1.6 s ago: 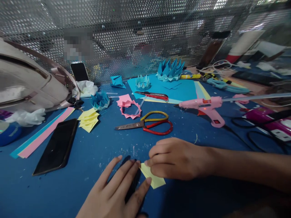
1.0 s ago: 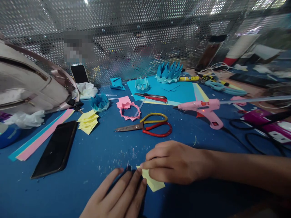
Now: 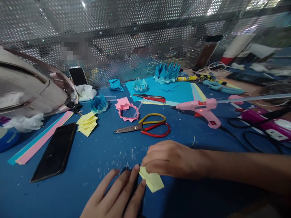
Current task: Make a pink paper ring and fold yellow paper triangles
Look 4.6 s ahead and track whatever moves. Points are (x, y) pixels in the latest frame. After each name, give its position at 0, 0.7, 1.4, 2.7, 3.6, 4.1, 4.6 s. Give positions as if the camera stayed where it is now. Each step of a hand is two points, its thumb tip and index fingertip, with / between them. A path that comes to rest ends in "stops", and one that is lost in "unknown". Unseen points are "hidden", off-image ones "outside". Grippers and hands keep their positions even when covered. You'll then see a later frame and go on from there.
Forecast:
left hand: (145, 211)/(146, 181) (146, 211)/(145, 180) (146, 210)/(146, 182) (145, 206)/(146, 181) (144, 206)/(147, 183) (142, 197)/(147, 181) (140, 196)/(147, 185)
right hand: (152, 171)/(147, 174) (152, 172)/(148, 174) (155, 172)/(154, 173) (156, 169)/(155, 171) (156, 175)/(155, 174) (156, 179)/(159, 177) (157, 180)/(161, 179)

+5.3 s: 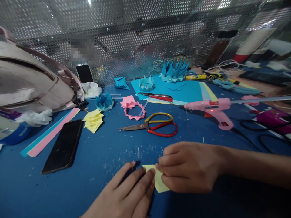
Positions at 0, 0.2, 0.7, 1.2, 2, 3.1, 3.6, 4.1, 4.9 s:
yellow paper folded into a small triangle: (159, 180) (159, 180) (160, 180) (161, 184) (160, 182) (159, 172) (158, 169) (155, 168) (158, 170)
left hand: (156, 208)/(156, 183) (155, 206)/(156, 181) (156, 213)/(158, 182) (157, 214)/(157, 181) (148, 181)/(156, 186) (146, 169)/(148, 167) (150, 206)/(150, 176) (149, 209)/(150, 173) (143, 168)/(147, 167)
right hand: (166, 182)/(167, 179) (167, 179)/(169, 177) (176, 172)/(160, 170) (159, 172)/(143, 169) (156, 173)/(154, 164) (156, 165)/(160, 164) (159, 166)/(162, 165) (157, 173)/(159, 166) (153, 162)/(156, 161)

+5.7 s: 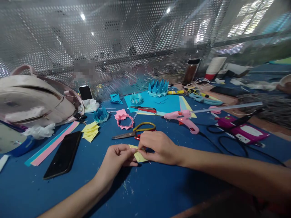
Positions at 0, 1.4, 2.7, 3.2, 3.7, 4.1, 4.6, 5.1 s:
yellow paper folded into a small triangle: (139, 155) (135, 157) (133, 155) (134, 160) (136, 166) (136, 164) (134, 153) (133, 153)
left hand: (142, 148)/(140, 155) (135, 145)/(129, 155) (135, 155)/(130, 158) (128, 157)/(129, 162) (122, 165)/(131, 162) (123, 165)/(129, 165) (130, 153)/(130, 158) (128, 157)/(134, 159)
right hand: (140, 149)/(142, 152) (136, 155)/(142, 156) (139, 154)/(138, 155) (140, 155)/(139, 157) (140, 167)/(135, 161) (140, 159)/(147, 162) (136, 149)/(140, 154) (137, 153)/(134, 150)

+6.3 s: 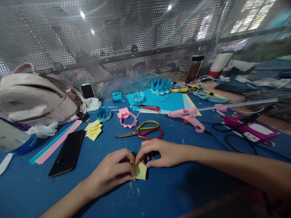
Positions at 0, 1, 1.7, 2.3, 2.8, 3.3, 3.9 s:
yellow paper folded into a small triangle: (140, 171) (142, 168) (138, 168) (141, 168) (138, 166) (138, 169) (136, 162)
left hand: (137, 176)/(136, 177) (136, 169)/(138, 174) (136, 172)/(139, 175) (137, 173)/(139, 175) (138, 185)/(141, 176) (138, 162)/(132, 155) (139, 159)/(135, 162)
right hand: (146, 168)/(136, 166) (144, 171)/(145, 167) (144, 168)/(139, 176) (143, 159)/(141, 164) (142, 167)/(143, 168) (143, 168)/(138, 161) (139, 162)/(141, 163)

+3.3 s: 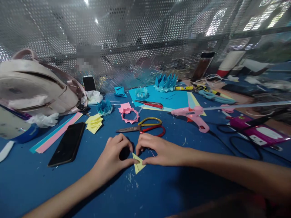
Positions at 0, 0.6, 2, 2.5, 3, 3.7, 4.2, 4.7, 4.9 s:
yellow paper folded into a small triangle: (138, 164) (136, 157) (115, 121) stops
yellow paper square: hidden hidden hidden hidden hidden (93, 120) (131, 139) (139, 151) (137, 152)
left hand: (138, 158)/(133, 151) (141, 155)/(136, 157) (109, 109)/(107, 111) (94, 119)/(93, 118) (92, 116)/(92, 114) (92, 112)/(93, 114) (128, 136)/(130, 127) (135, 146)/(137, 149) (133, 158)/(136, 160)
right hand: (143, 164)/(139, 156) (140, 158)/(142, 159) (141, 149)/(143, 156) (141, 151)/(142, 159) (142, 153)/(143, 160) (142, 154)/(143, 162) (146, 133)/(142, 134) (142, 153)/(142, 151) (144, 155)/(142, 155)

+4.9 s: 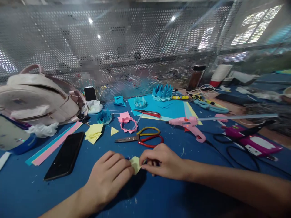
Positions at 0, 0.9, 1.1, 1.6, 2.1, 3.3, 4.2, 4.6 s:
yellow paper square: (135, 164) (135, 168) (135, 170) (137, 169) (138, 172) (134, 173) stops
left hand: (130, 170)/(134, 172) (128, 166)/(128, 169) (129, 165)/(131, 172) (130, 165)/(133, 165) (129, 178)/(138, 177) (123, 183)/(131, 181) (124, 184)/(129, 176) (124, 183)/(130, 179)
right hand: (142, 166)/(140, 167) (138, 165)/(136, 163) (137, 164)/(138, 165) (140, 162)/(141, 164) (141, 161)/(144, 164) (136, 174)/(134, 175) (136, 176)/(138, 178) (138, 175)/(138, 178)

